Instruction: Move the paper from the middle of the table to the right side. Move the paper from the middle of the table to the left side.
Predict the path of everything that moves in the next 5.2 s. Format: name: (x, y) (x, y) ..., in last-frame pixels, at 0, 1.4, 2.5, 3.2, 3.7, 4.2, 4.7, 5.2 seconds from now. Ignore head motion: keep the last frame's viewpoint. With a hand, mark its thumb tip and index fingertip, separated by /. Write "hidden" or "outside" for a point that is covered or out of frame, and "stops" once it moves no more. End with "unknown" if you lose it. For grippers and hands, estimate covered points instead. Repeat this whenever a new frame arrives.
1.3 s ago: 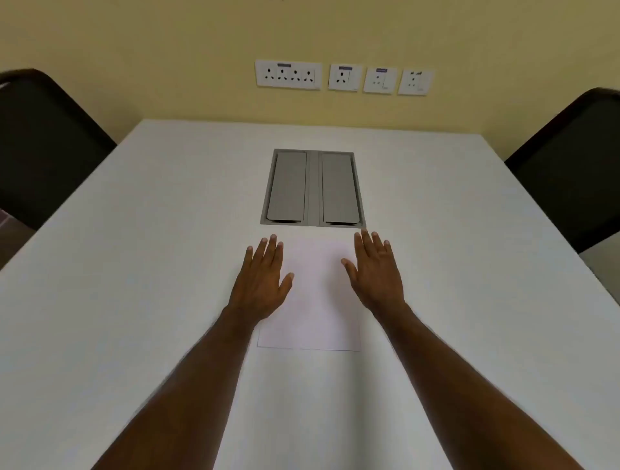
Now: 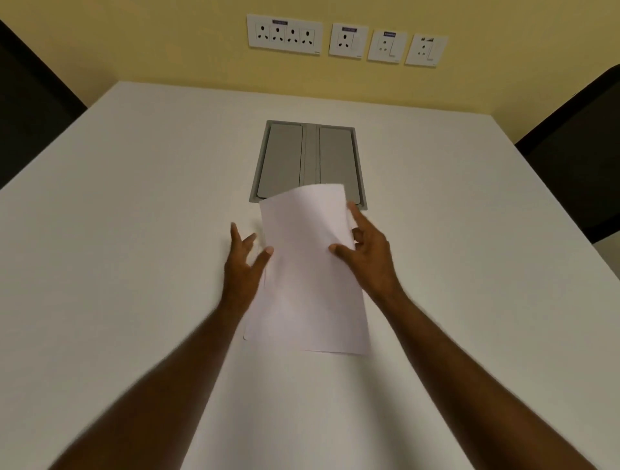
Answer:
white paper sheet: (308, 269) outside hidden hidden hidden outside stops
white paper sheet: hidden (308, 284) (308, 284) (299, 280) (177, 272) outside outside outside
left hand: (271, 249)/(235, 225) outside (276, 276)/(257, 256) (276, 278)/(254, 254) (147, 323)/(127, 275) outside outside outside
right hand: (332, 245)/(354, 202) outside (347, 253)/(353, 232) (322, 247)/(318, 230) (227, 258)/(256, 189) outside/(140, 413) outside outside

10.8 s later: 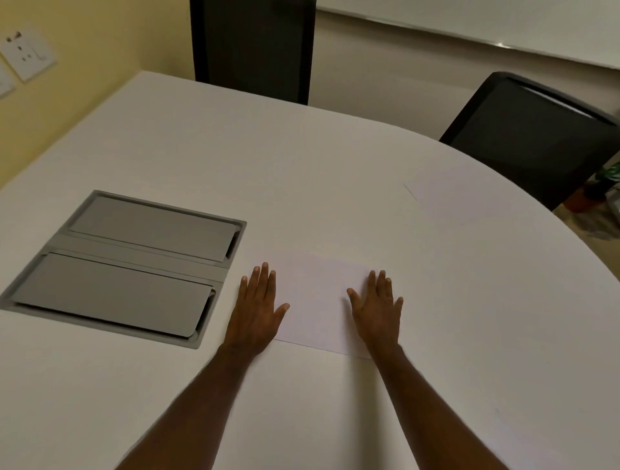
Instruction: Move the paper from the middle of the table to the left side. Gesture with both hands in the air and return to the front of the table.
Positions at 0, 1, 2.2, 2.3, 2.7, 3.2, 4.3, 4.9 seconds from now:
white paper sheet: (320, 303) (288, 311) outside outside outside outside hidden hidden
left hand: (285, 301)/(270, 270) (226, 260)/(226, 251) outside outside outside outside unknown
right hand: (352, 290)/(375, 273) (323, 298)/(327, 250) outside outside outside outside unknown

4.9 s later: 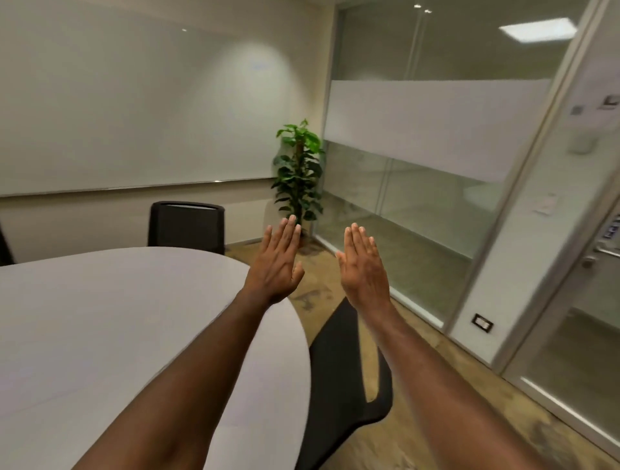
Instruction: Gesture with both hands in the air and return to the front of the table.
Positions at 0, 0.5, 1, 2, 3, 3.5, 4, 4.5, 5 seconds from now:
left hand: (300, 261)/(296, 226) (390, 218)/(386, 193) (407, 198)/(401, 179) (327, 154)/(320, 142) (246, 144)/(238, 134) (178, 133)/(167, 123) (112, 136)/(101, 125) (41, 136)/(20, 126) outside
right hand: (340, 252)/(351, 230) (423, 213)/(432, 196) (431, 194)/(435, 180) (343, 154)/(345, 144) (254, 141)/(252, 133) (192, 137)/(190, 129) (126, 132)/(121, 125) (39, 126)/(27, 116) outside

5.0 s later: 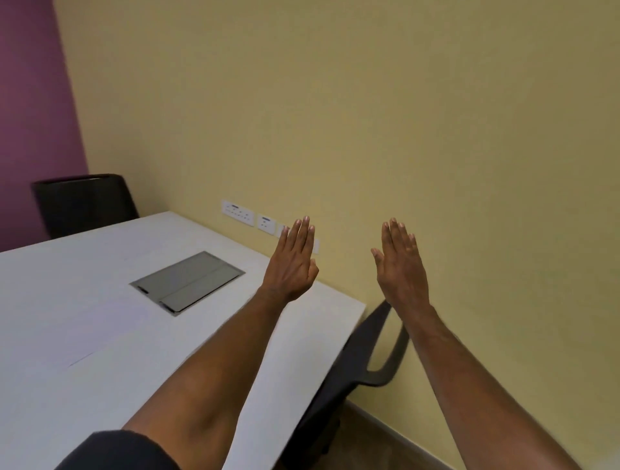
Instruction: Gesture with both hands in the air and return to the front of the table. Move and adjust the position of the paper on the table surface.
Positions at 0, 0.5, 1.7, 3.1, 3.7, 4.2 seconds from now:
white paper sheet: (82, 331) (82, 331) (82, 331) (161, 341) (244, 333) (271, 338)
left hand: (309, 260)/(308, 227) (231, 235)/(223, 209) (84, 306)/(68, 299) (151, 337)/(123, 356) (232, 352)/(218, 336) (278, 356)/(258, 352)
right hand: (376, 251)/(388, 228) (273, 220)/(274, 207) (132, 298)/(137, 288) (176, 323)/(187, 307) (253, 317)/(235, 300) (275, 333)/(267, 312)

